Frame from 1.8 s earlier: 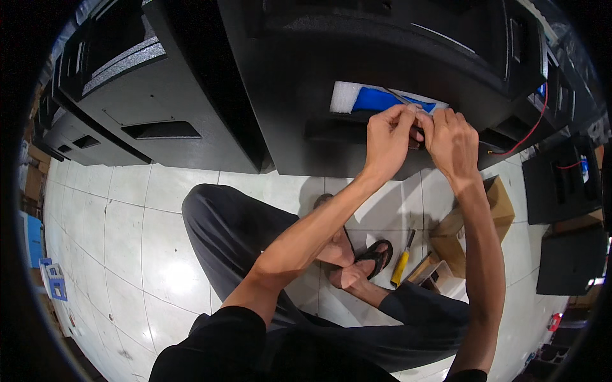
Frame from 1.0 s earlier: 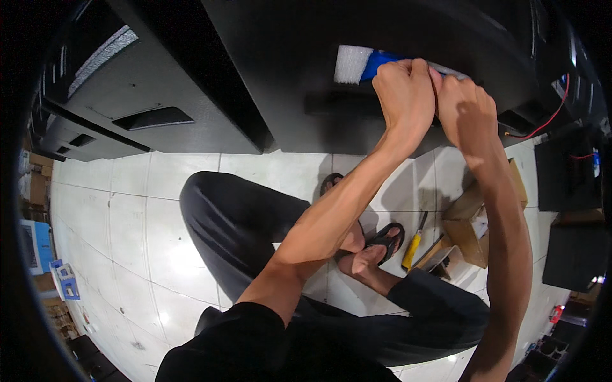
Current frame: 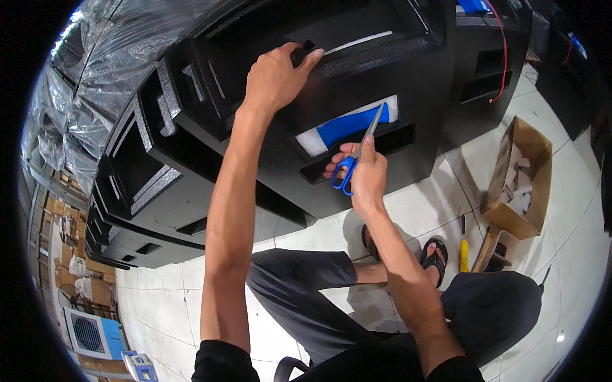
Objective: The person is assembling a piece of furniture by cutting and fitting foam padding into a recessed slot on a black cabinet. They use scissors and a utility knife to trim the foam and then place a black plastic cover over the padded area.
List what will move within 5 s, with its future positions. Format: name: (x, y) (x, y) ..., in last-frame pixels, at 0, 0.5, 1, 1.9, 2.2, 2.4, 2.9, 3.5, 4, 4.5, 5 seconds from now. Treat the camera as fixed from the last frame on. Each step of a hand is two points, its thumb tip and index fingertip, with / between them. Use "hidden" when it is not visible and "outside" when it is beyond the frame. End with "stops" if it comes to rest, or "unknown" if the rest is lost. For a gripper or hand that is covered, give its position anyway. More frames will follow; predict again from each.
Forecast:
blue-handled scissors: (358, 151) (350, 142) (341, 137) (354, 152) (335, 140) (327, 138) (320, 146) (355, 138) (361, 139) (332, 165) (308, 161)
left hand: (321, 51)/(296, 49) (316, 56)/(295, 80) (318, 55)/(296, 77) (312, 56)/(293, 74) (309, 55)/(290, 72) (310, 54)/(292, 71) (305, 54)/(288, 71) (306, 56)/(290, 70) (305, 57)/(289, 70) (309, 57)/(295, 74) (317, 55)/(296, 73)
right hand: (369, 135)/(343, 148) (359, 132)/(344, 135) (340, 118)/(341, 127) (347, 140)/(341, 152) (330, 128)/(327, 139) (318, 127)/(321, 132) (315, 127)/(324, 130) (350, 128)/(348, 137) (355, 121)/(349, 131) (328, 152)/(324, 168) (294, 152)/(295, 159)

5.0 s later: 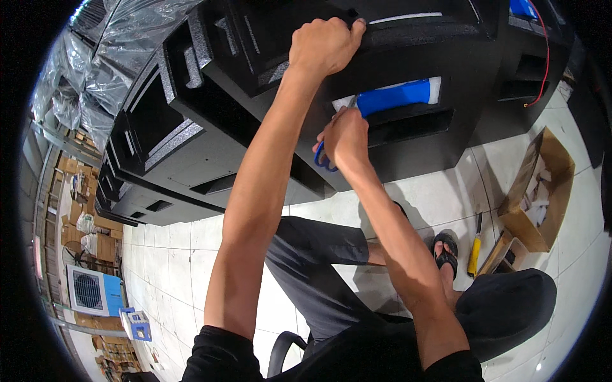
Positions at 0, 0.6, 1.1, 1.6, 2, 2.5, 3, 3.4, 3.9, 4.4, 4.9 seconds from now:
blue-handled scissors: (338, 130) (424, 100) (418, 89) (488, 171) (487, 201) (487, 215) (488, 223) (486, 228) (486, 227) (477, 219) (472, 216)
left hand: (362, 24)/(337, 39) (364, 23)/(343, 41) (368, 42)/(352, 30) (359, 15)/(341, 27) (406, 122)/(415, 89) (387, 118)/(409, 97) (384, 116)/(404, 90) (394, 123)/(405, 95) (414, 129)/(410, 96) (391, 58)/(380, 48) (406, 29)/(382, 25)
right hand: (325, 119)/(325, 126) (420, 102)/(433, 103) (409, 85)/(429, 93) (476, 174)/(498, 176) (481, 208)/(500, 208) (482, 221)/(499, 222) (485, 228)/(501, 226) (483, 236)/(500, 232) (482, 234)/(498, 231) (472, 229)/(492, 221) (461, 223)/(479, 218)

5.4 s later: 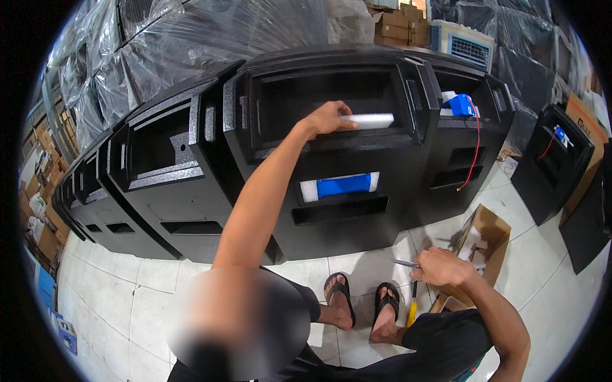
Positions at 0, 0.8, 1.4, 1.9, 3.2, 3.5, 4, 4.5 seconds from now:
blue-handled scissors: (418, 266) (389, 198) (385, 198) (383, 196) (408, 287) (402, 283) (397, 289) (401, 279)
long white foam strip: (367, 120) (343, 189) (354, 192) (351, 191) (341, 188) stops
left hand: (358, 126)/(348, 118) (339, 192)/(334, 180) (353, 212)/(341, 190) (348, 214)/(337, 190) (336, 200)/(333, 184) stops
right hand: (414, 276)/(425, 270) (372, 191)/(379, 185) (369, 190)/(378, 197) (367, 188)/(374, 194) (400, 283)/(405, 290) (396, 275)/(401, 285) (391, 282)/(394, 290) (395, 271)/(400, 278)

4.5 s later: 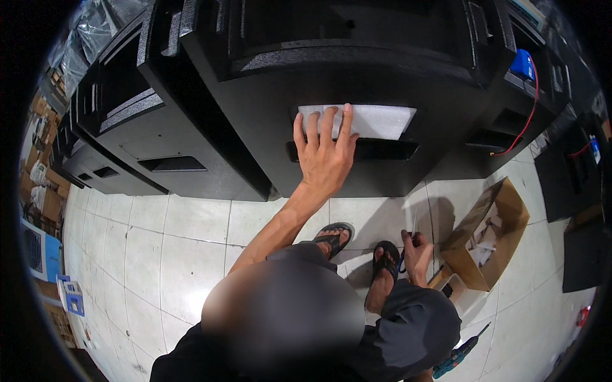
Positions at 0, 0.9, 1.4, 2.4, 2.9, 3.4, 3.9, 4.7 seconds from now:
blue-handled scissors: (409, 244) (411, 139) (404, 139) (418, 184) (416, 189) (425, 191) (425, 206) (418, 228)
long white foam strip: (361, 122) (367, 118) (348, 119) (347, 116) (366, 114) (370, 115) (380, 114) (383, 121)
left hand: (352, 138)/(350, 110) (359, 147)/(357, 121) (360, 148)/(369, 126) (364, 155)/(375, 125) (360, 152)/(377, 124) (364, 170)/(368, 136) (384, 170)/(377, 135) (406, 181)/(400, 143)
right hand: (405, 233)/(408, 242) (399, 125)/(404, 126) (388, 125)/(392, 125) (408, 165)/(408, 168) (405, 173)/(406, 174) (418, 174)/(417, 176) (424, 189)/(423, 194) (419, 201)/(421, 204)

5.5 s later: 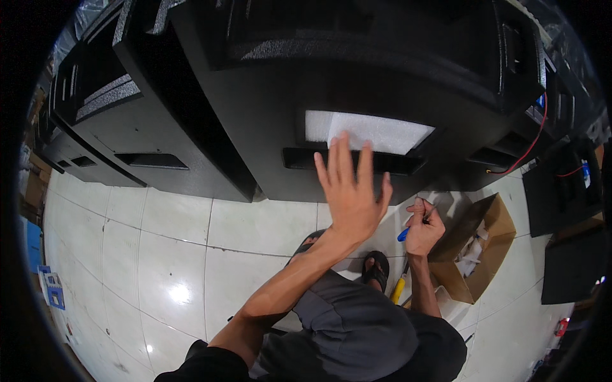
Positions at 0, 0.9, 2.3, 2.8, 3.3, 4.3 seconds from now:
blue-handled scissors: (421, 221) (438, 175) (393, 258) (380, 251) stops
long white foam strip: (379, 134) (386, 144) (380, 239) (378, 247) (361, 237) (394, 279)
yellow utility knife: (400, 285) (400, 285) (400, 285) (400, 285) (398, 278) (416, 304)
left hand: (381, 175)/(367, 140) (356, 166)/(341, 145) (387, 243)/(373, 200) (382, 246)/(373, 210) (371, 233)/(359, 200) (403, 277)/(400, 256)
right hand: (418, 200)/(414, 199) (422, 152)/(426, 142) (388, 251)/(396, 249) (384, 261)/(395, 251) (384, 291)/(395, 288) (406, 312)/(398, 318)

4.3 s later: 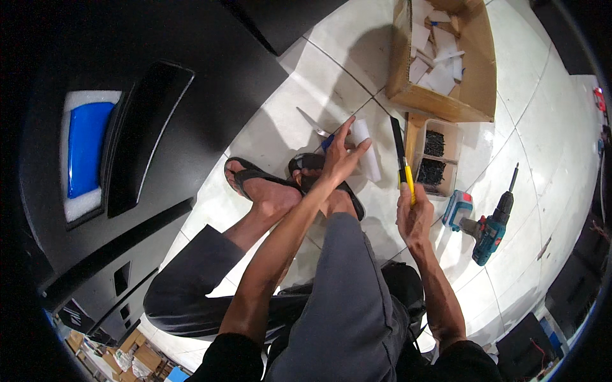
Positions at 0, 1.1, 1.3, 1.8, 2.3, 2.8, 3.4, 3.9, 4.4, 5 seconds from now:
yellow utility knife: (407, 172) (390, 173) (387, 173) (381, 172) (379, 170) (376, 162) (381, 171) (384, 178) (384, 181) (385, 194)
left hand: (372, 143)/(353, 117) (364, 146)/(355, 123) (364, 145)/(355, 123) (364, 146)/(356, 123) (365, 145)/(356, 123) (363, 143)/(355, 124) (364, 144)/(355, 124) (364, 144)/(355, 125) (367, 144)/(358, 127) (368, 147)/(359, 131)
right hand: (406, 186)/(405, 196) (387, 192)/(394, 187) (383, 192)/(391, 187) (379, 190)/(386, 184) (378, 188)/(384, 185) (376, 181)/(383, 183) (381, 189)/(388, 192) (384, 196)/(391, 199) (384, 201)/(390, 204) (384, 211)/(391, 214)

